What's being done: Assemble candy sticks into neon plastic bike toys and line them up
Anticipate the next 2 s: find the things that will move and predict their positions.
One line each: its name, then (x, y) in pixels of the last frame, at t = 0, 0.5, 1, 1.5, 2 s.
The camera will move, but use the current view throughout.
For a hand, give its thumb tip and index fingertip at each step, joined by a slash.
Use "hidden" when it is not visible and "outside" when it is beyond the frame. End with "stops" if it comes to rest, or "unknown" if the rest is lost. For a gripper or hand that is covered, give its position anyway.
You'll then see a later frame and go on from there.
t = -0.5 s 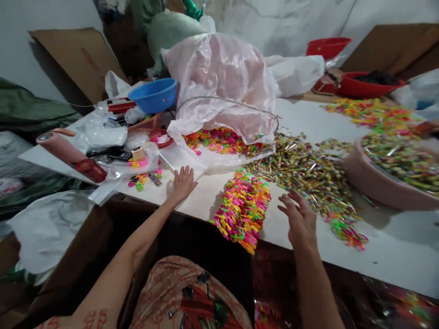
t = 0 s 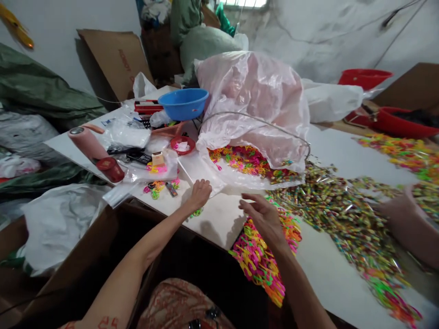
left hand: (208, 188)/(209, 190) (203, 176)/(206, 175) (196, 179)/(199, 181) (186, 177)/(188, 176) (187, 164)/(188, 165)
right hand: (240, 198)/(239, 195) (194, 166)/(200, 176) (194, 166)/(196, 168) (193, 166)/(196, 170) (202, 144)/(209, 153)

